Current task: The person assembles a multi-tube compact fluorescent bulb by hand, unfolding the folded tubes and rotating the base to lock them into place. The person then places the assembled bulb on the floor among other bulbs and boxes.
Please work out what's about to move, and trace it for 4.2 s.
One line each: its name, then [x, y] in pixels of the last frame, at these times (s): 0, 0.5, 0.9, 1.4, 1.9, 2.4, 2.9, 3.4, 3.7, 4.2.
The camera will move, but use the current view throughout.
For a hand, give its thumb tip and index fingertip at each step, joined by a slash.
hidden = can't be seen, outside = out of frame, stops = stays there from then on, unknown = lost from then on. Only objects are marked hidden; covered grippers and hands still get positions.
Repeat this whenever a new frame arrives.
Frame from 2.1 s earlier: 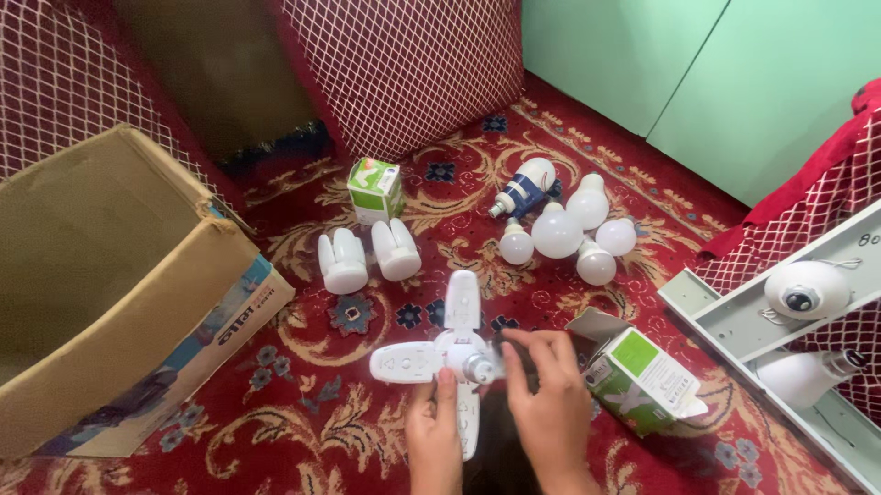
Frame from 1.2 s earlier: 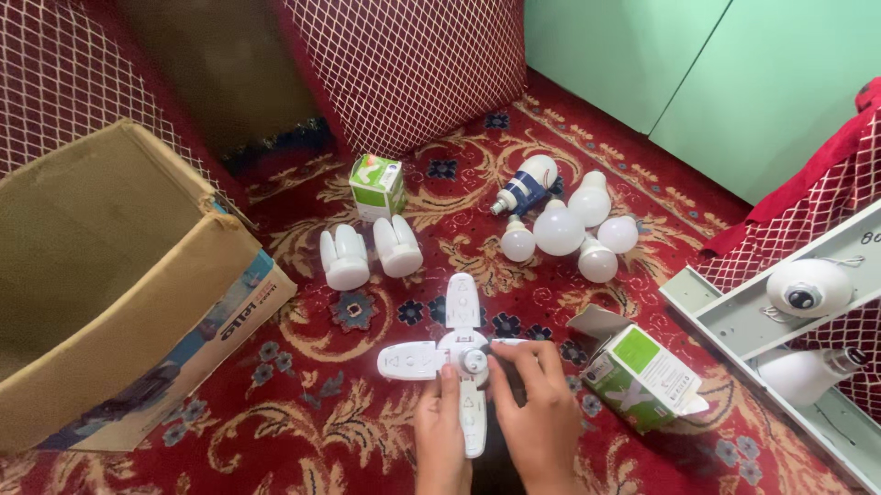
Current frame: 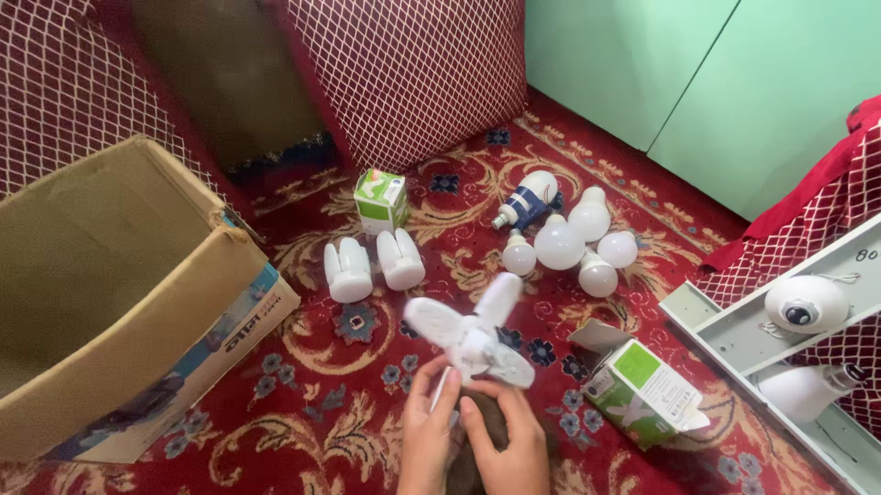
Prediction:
white four-blade folding bulb: [472, 344] [485, 349] [482, 351] [487, 354] [482, 354] [511, 390] [501, 410] [503, 390] [484, 377] [504, 389]
left hand: [450, 375]/[452, 360] [469, 379]/[469, 366] [476, 382]/[464, 369] [481, 386]/[477, 370] [473, 383]/[469, 370] [500, 413]/[497, 381] [484, 426]/[485, 396] [483, 414]/[483, 388] [471, 402]/[469, 378] [484, 411]/[483, 383]
right hand: [468, 404]/[477, 384] [523, 362]/[533, 343] [511, 373]/[523, 363] [513, 375]/[527, 365] [520, 386]/[530, 374] [526, 378]/[527, 360] [497, 401]/[492, 385] [545, 347]/[555, 336] [514, 368]/[521, 355] [546, 324]/[554, 315]

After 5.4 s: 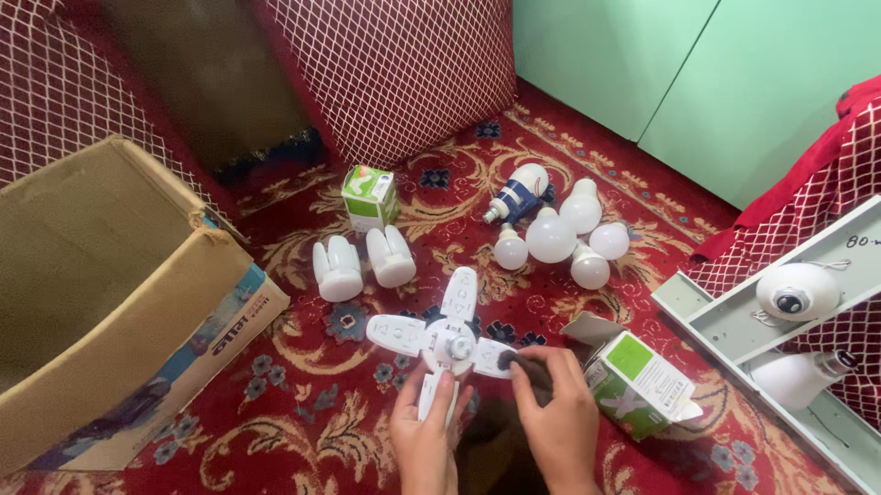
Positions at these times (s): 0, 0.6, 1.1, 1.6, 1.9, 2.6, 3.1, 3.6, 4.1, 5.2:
white four-blade folding bulb: [450, 346] [478, 352] [481, 342] [485, 336] [453, 328] [448, 342] [424, 336] [410, 341] [440, 335] [390, 333]
left hand: [446, 379]/[436, 359] [474, 382]/[465, 369] [463, 379]/[469, 360] [460, 377]/[475, 352] [421, 366]/[451, 341] [454, 386]/[441, 363] [390, 375]/[414, 357] [411, 377]/[409, 357] [437, 371]/[437, 349] [382, 360]/[391, 345]
right hand: [514, 370]/[526, 357] [554, 357]/[568, 355] [486, 391]/[498, 381] [486, 390]/[495, 376] [453, 422]/[456, 402] [476, 360]/[488, 342] [431, 395]/[435, 374] [452, 363]/[458, 348] [462, 368]/[468, 349] [431, 408]/[432, 391]

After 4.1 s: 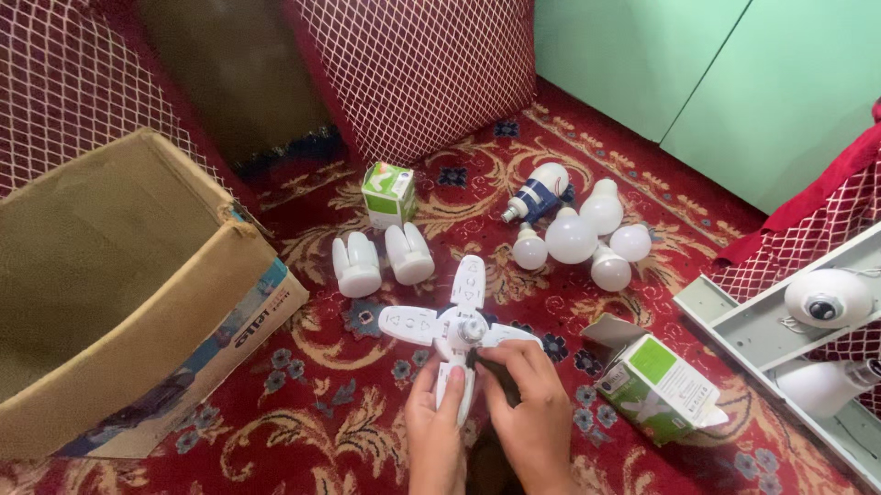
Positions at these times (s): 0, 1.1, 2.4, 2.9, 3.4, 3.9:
white four-blade folding bulb: [461, 334] [410, 331] [454, 355] [459, 351] [459, 354] [445, 352]
left hand: [457, 370]/[455, 348] [403, 358]/[411, 343] [448, 369]/[450, 364] [451, 370]/[450, 356] [448, 372]/[448, 358] [438, 368]/[442, 360]
right hand: [485, 368]/[491, 349] [453, 407]/[453, 391] [493, 378]/[498, 361] [500, 369]/[505, 348] [520, 356]/[527, 340] [487, 392]/[487, 372]

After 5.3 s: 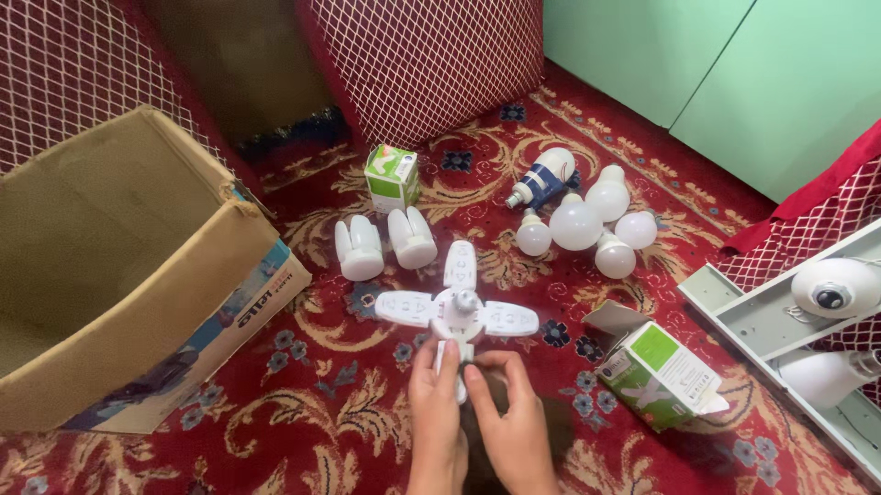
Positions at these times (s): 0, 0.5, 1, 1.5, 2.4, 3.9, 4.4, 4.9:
white four-blade folding bulb: [458, 315] [473, 321] [487, 337] [497, 339] [461, 325] [482, 340] [485, 339] [485, 354]
left hand: [452, 341]/[458, 327] [464, 346]/[473, 333] [473, 358]/[484, 344] [481, 362]/[489, 345] [449, 346]/[462, 333] [463, 363]/[481, 355] [468, 364]/[484, 356] [466, 352]/[461, 334]
right hand: [475, 369]/[483, 361] [498, 339]/[504, 327] [513, 345]/[524, 342] [544, 336]/[549, 329] [537, 358]/[542, 340] [503, 358]/[519, 316] [506, 358]/[521, 324] [502, 369]/[518, 324]

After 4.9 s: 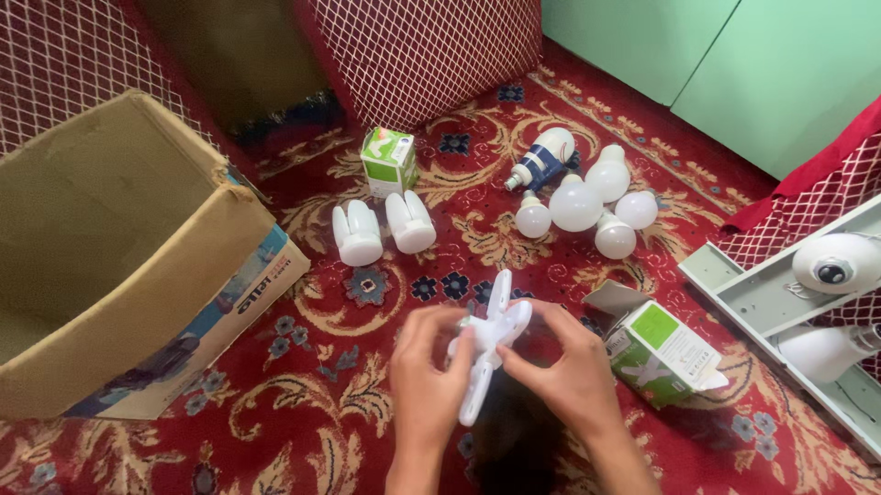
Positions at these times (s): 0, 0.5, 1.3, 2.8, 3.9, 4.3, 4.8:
white four-blade folding bulb: [487, 337] [485, 343] [476, 369] [478, 368] [483, 357] [481, 358] [486, 343]
left hand: [468, 334]/[462, 317] [498, 339]/[497, 302] [488, 365]/[482, 329] [483, 362]/[479, 333] [484, 356]/[481, 330] [485, 354]/[484, 329] [505, 348]/[483, 325]
right hand: [504, 351]/[520, 306] [493, 354]/[501, 305] [479, 385]/[482, 339] [485, 383]/[481, 339] [489, 370]/[488, 330] [490, 370]/[489, 328] [494, 355]/[498, 323]

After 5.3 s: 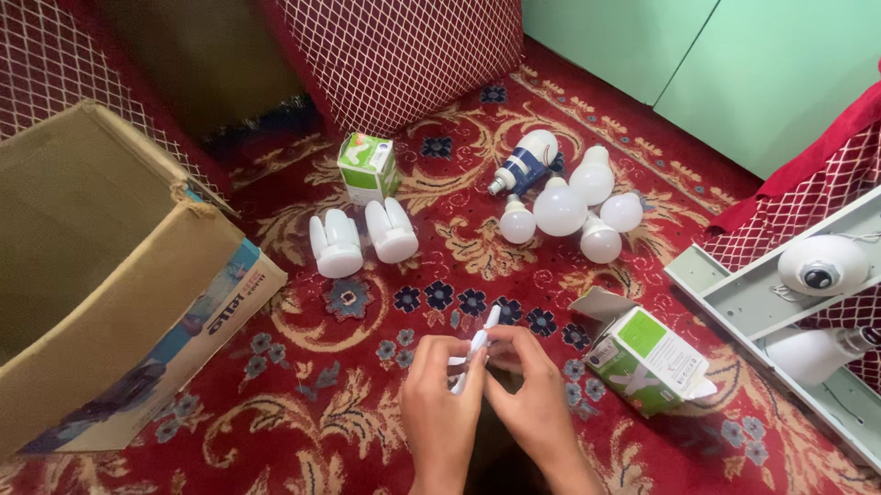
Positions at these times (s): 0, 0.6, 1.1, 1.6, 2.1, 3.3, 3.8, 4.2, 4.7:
white four-blade folding bulb: [471, 357] [476, 356] [482, 337] [462, 366] [455, 371] [451, 377] [476, 370] [469, 365] [449, 369]
left hand: [482, 353]/[466, 352] [463, 354]/[464, 347] [418, 353]/[428, 341] [486, 368]/[435, 317] [486, 378]/[437, 321] [452, 357]/[447, 334] [428, 348]/[475, 332] [510, 375]/[463, 330] [464, 352]/[437, 333]
right hand: [477, 364]/[489, 332] [477, 368]/[490, 330] [529, 348]/[536, 312] [482, 378]/[483, 327] [485, 394]/[488, 327] [444, 471]/[462, 326] [464, 396]/[488, 319] [455, 398]/[478, 330] [489, 390]/[491, 340]

